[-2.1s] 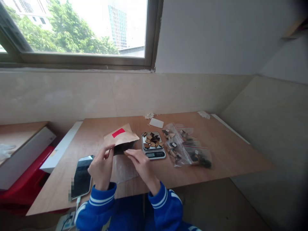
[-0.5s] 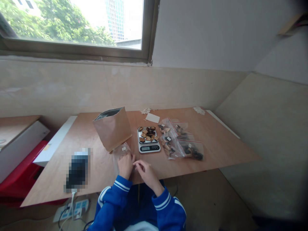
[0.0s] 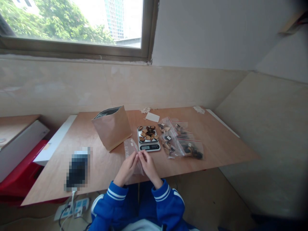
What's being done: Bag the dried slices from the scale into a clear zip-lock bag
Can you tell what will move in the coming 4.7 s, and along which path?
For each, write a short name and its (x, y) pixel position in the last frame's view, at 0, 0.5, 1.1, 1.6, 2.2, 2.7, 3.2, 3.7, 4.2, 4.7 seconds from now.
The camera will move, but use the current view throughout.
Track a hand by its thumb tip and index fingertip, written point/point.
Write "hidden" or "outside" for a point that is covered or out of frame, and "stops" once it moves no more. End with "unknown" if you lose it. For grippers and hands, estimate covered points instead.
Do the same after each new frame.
clear zip-lock bag: (133, 156) (138, 151) (131, 144) (133, 145) (135, 146) (134, 146) (133, 146) (134, 146) (130, 145) (130, 145)
bunch of dried slices: (148, 134) (148, 134) (147, 133) (148, 132) (146, 131) (147, 133) (149, 132) (141, 131) (136, 138) (138, 142)
left hand: (139, 156)/(141, 158) (138, 150)/(139, 156) (128, 139)/(126, 147) (131, 141)/(130, 149) (133, 142)/(133, 150) (133, 143)/(132, 151) (132, 143)/(131, 152) (134, 143)/(133, 151) stops
right hand: (139, 153)/(137, 155) (143, 146)/(143, 149) (150, 136)/(152, 130) (156, 135)/(154, 133) (146, 131)/(143, 128) (150, 135)/(147, 131) (155, 131)/(153, 130) (140, 131)/(137, 130) (136, 137)/(135, 136) (136, 142)/(135, 140)

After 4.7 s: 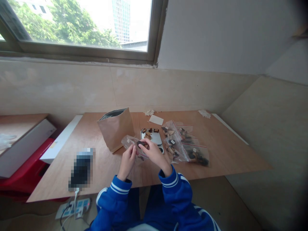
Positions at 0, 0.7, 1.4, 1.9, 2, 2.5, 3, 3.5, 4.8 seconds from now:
clear zip-lock bag: (134, 148) (134, 147) (134, 148) (134, 148) (134, 149) (134, 146) (132, 148) (132, 149) (139, 158)
bunch of dried slices: (142, 145) (147, 135) (150, 132) (142, 132) (139, 137) (138, 145) (134, 151) (135, 151) (141, 162)
left hand: (136, 147)/(137, 154) (135, 147)/(135, 155) (134, 147)/(135, 155) (134, 147)/(135, 154) (134, 147)/(135, 154) (137, 150)/(140, 155) (131, 148)/(132, 156) (132, 148)/(133, 156) (136, 160)/(138, 169)
right hand: (140, 145)/(138, 143) (140, 139)/(142, 128) (147, 129)/(146, 132) (139, 126)/(137, 133) (132, 134)/(133, 140) (134, 135)/(133, 139) (149, 136)/(152, 127) (154, 131)/(151, 130) (134, 145)/(132, 146)

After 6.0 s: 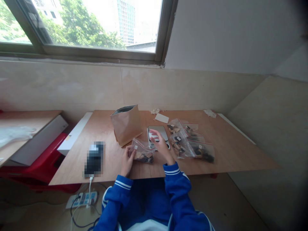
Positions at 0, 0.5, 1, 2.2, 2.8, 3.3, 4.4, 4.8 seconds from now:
clear zip-lock bag: (141, 153) (147, 154) (149, 154) stops
bunch of dried slices: (143, 157) (148, 156) (149, 157) (152, 157) stops
left hand: (135, 150)/(135, 149) (138, 154)/(134, 152) (139, 144)/(141, 144) (138, 145)/(139, 146) (138, 146)/(139, 146) (139, 147)/(139, 147) stops
right hand: (150, 138)/(150, 132) (155, 148)/(154, 147) (162, 147)/(157, 145) (166, 146)/(163, 146) stops

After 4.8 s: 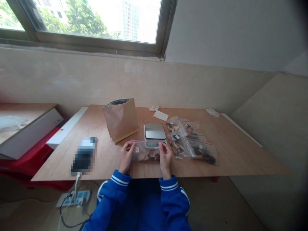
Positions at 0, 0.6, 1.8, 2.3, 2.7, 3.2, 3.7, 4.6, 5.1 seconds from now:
left hand: (135, 144)/(136, 145) (136, 144)/(137, 145) (139, 146)/(139, 145) (139, 146)/(140, 146) (141, 148)/(142, 148) (144, 150)/(145, 150) (143, 150)/(144, 152) (141, 148)/(142, 149) (140, 148)/(141, 148)
right hand: (161, 144)/(159, 144) (160, 145)/(158, 144) (155, 146)/(154, 146) (155, 147)/(155, 146) (153, 148)/(152, 148) (150, 150)/(149, 151) stops

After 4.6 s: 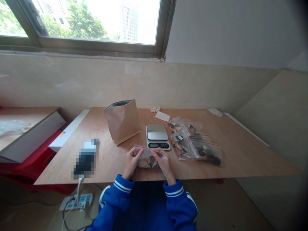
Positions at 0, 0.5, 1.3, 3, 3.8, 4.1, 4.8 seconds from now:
clear zip-lock bag: (148, 158) (148, 159) (147, 158) (147, 159) (147, 158) (147, 158) (166, 144)
bunch of dried slices: (148, 162) (148, 162) (148, 162) (148, 161) (148, 161) (148, 162) (165, 147)
left hand: (143, 150)/(144, 150) (143, 150)/(143, 149) (143, 150)/(143, 150) (146, 150)/(146, 151) (134, 145)/(140, 153) (126, 145)/(138, 151) (129, 145)/(140, 153)
right hand: (152, 151)/(152, 152) (152, 152)/(151, 152) (153, 151)/(152, 151) (152, 150)/(150, 151) (164, 148)/(156, 155) (166, 147)/(156, 153) unknown

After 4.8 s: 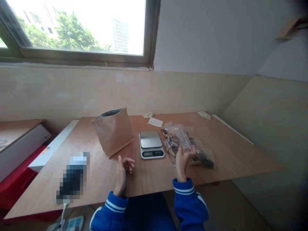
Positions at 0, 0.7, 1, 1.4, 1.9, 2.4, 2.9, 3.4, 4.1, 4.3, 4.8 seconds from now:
brown kraft paper pouch: (114, 132) (114, 132) (119, 127) (123, 129) stops
clear zip-lock bag: (160, 152) (176, 138) (176, 138) (176, 138) (176, 138) (176, 138) (176, 138) (176, 138) (177, 138) (177, 140) (174, 140)
bunch of dried slices: (159, 155) (173, 140) (173, 140) (173, 140) (173, 140) (173, 140) (173, 140) (173, 140) (174, 142) stops
left hand: (121, 156)/(134, 163) (117, 145)/(95, 144) (120, 145)/(110, 142) (122, 147)/(115, 143) (122, 149)/(108, 141) (120, 150)/(109, 142) (117, 154)/(111, 150) (116, 155)/(114, 152) (114, 156)/(111, 154) (113, 158)/(112, 156) (113, 162)/(115, 160)

